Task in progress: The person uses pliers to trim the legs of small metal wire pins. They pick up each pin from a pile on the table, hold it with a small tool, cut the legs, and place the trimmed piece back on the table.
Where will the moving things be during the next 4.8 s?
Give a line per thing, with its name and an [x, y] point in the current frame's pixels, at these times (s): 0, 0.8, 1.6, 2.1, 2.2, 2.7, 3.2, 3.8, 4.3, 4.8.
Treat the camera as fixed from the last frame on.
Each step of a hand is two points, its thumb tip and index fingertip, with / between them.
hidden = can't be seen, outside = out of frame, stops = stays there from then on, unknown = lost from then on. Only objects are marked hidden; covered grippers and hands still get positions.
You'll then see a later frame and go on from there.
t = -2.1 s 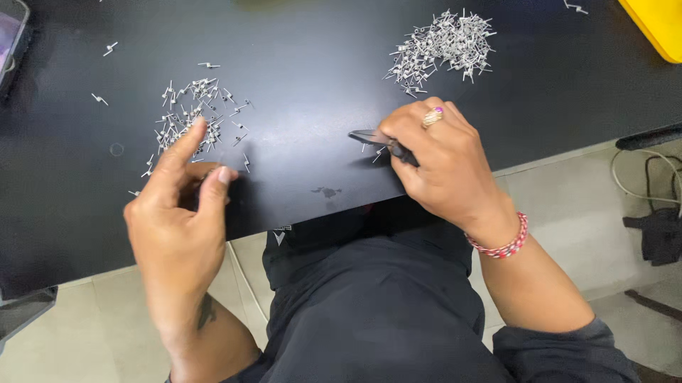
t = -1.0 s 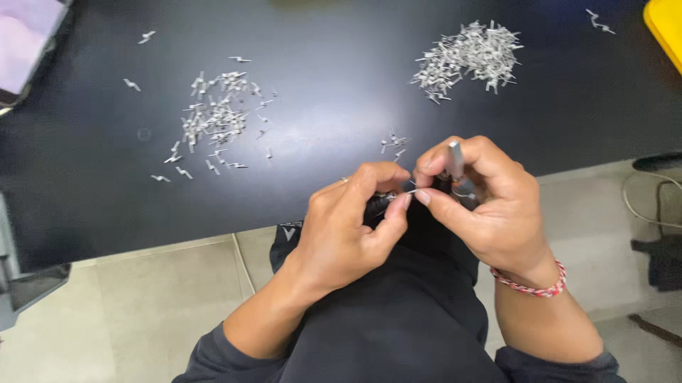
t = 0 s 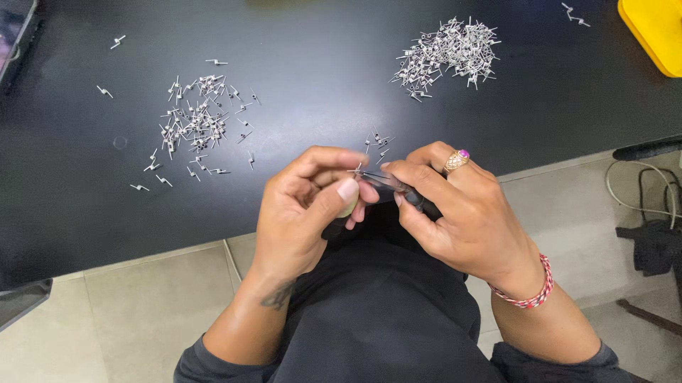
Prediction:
black-handled pliers: [407, 193] [396, 216] [426, 155] [400, 151] [438, 160] [432, 192] [407, 193] [405, 198] [398, 214] [408, 212]
small pin holder tool with taped handle: [340, 212] [331, 224] [194, 194] [309, 194] [333, 207] [341, 207] [345, 212] [325, 199] [332, 221] [335, 226]
small metal wire pin: [359, 171] [351, 206] hidden hidden hidden hidden hidden hidden hidden hidden
small metal wire pin: hidden hidden hidden hidden [388, 170] [368, 183] [358, 177] [353, 177] [350, 201] [357, 200]
left hand: [354, 185]/[362, 163] [341, 194]/[357, 181] [217, 171]/[197, 116] [326, 192]/[330, 170] [360, 195]/[364, 186] [361, 189]/[366, 184] [353, 185]/[351, 183] [354, 186]/[351, 167] [341, 191]/[350, 190] [356, 214]/[339, 212]
right hand: [406, 190]/[390, 172] [403, 212]/[385, 206] [428, 163]/[419, 152] [406, 151]/[392, 151] [396, 167]/[417, 167] [407, 195]/[407, 182] [407, 191]/[388, 175] [412, 201]/[393, 180] [409, 210]/[388, 204] [411, 205]/[394, 201]

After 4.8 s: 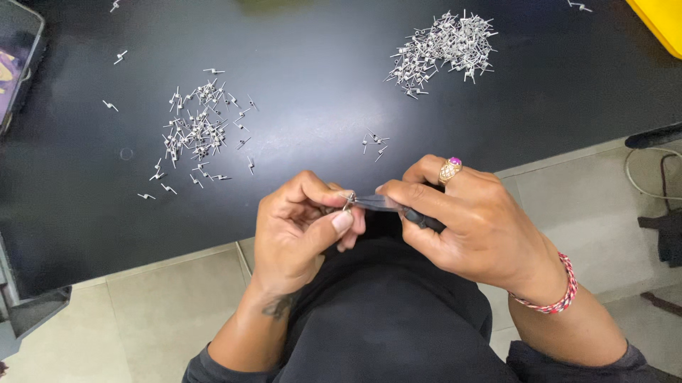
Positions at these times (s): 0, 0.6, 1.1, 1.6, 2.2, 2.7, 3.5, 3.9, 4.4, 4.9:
black-handled pliers: [402, 210] [408, 197] [407, 231] [404, 230] [383, 167] [439, 181] [408, 194] [400, 196] [400, 201] [403, 204]
small pin holder tool with taped handle: [329, 227] hidden hidden hidden hidden [349, 218] [333, 217] [335, 217] [321, 205] [325, 220]
small metal wire pin: [351, 200] [346, 198] [356, 232] [348, 244] hidden hidden hidden hidden hidden hidden
small metal wire pin: hidden hidden hidden hidden hidden [386, 196] [347, 181] [350, 185] [348, 184] [355, 187]
left hand: [349, 214]/[333, 213] [342, 205]/[342, 199] [349, 230]/[347, 228] [343, 239]/[342, 236] [234, 170]/[232, 160] [376, 207]/[374, 185] [335, 189]/[341, 184] [338, 192]/[350, 183] [357, 198]/[336, 180] [353, 200]/[345, 191]
right hand: [406, 203]/[387, 200] [407, 195]/[388, 175] [410, 226]/[381, 213] [406, 229]/[379, 209] [403, 156]/[378, 163] [399, 192]/[419, 185] [406, 192]/[385, 175] [396, 192]/[379, 177] [407, 205]/[387, 185] [412, 201]/[391, 187]

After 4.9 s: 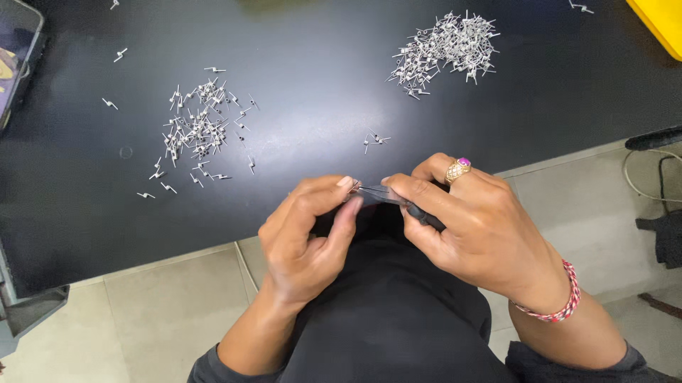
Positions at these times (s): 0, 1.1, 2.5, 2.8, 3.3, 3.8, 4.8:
black-handled pliers: [405, 203] [404, 213] [410, 175] [421, 180] [391, 188] [390, 188] [391, 206]
small pin holder tool with taped handle: [326, 219] hidden [330, 210] [325, 212] [323, 215] [323, 214] [325, 238]
small metal wire pin: [357, 186] [351, 213] hidden hidden hidden hidden hidden
small metal wire pin: hidden hidden [364, 189] [360, 184] [337, 176] [337, 176] [343, 197]
left hand: [354, 199]/[347, 190] [344, 215]/[344, 210] [358, 198]/[352, 174] [347, 191]/[353, 183] [326, 187]/[330, 183] [327, 185]/[329, 184] [341, 211]/[327, 214]
right hand: [414, 201]/[392, 186] [399, 211]/[379, 192] [374, 185]/[386, 178] [383, 188]/[387, 174] [387, 185]/[370, 172] [389, 185]/[370, 173] [392, 205]/[373, 197]

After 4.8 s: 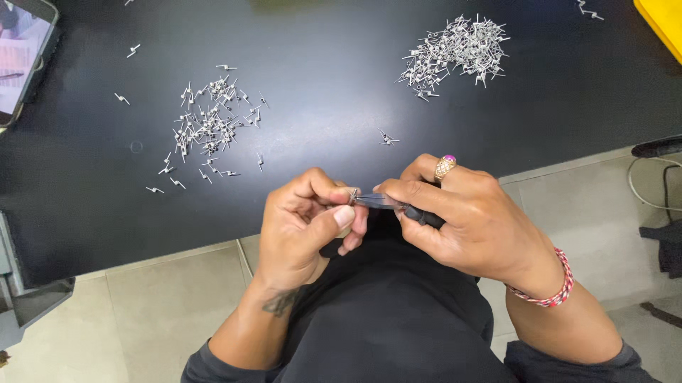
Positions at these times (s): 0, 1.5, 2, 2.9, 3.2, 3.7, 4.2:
black-handled pliers: [401, 206] [399, 239] [439, 159] [397, 159] [440, 183] [431, 194] [412, 187]
small pin holder tool with taped handle: [336, 236] hidden [198, 192] [324, 201] [353, 209] [355, 212] [343, 209]
small metal wire pin: [354, 197] [341, 260] hidden hidden hidden hidden hidden
small metal wire pin: hidden hidden hidden hidden [393, 193] [390, 198] [356, 174]
left hand: [352, 210]/[337, 212] [337, 252]/[333, 245] [230, 157]/[213, 144] [347, 192]/[353, 175] [382, 197]/[385, 193] [386, 201]/[381, 193] [349, 181]/[348, 180]
right hand: [401, 206]/[384, 197] [401, 232]/[375, 220] [442, 161]/[432, 151] [405, 157]/[389, 156] [401, 187]/[414, 183] [396, 195]/[400, 191] [413, 184]/[393, 171]

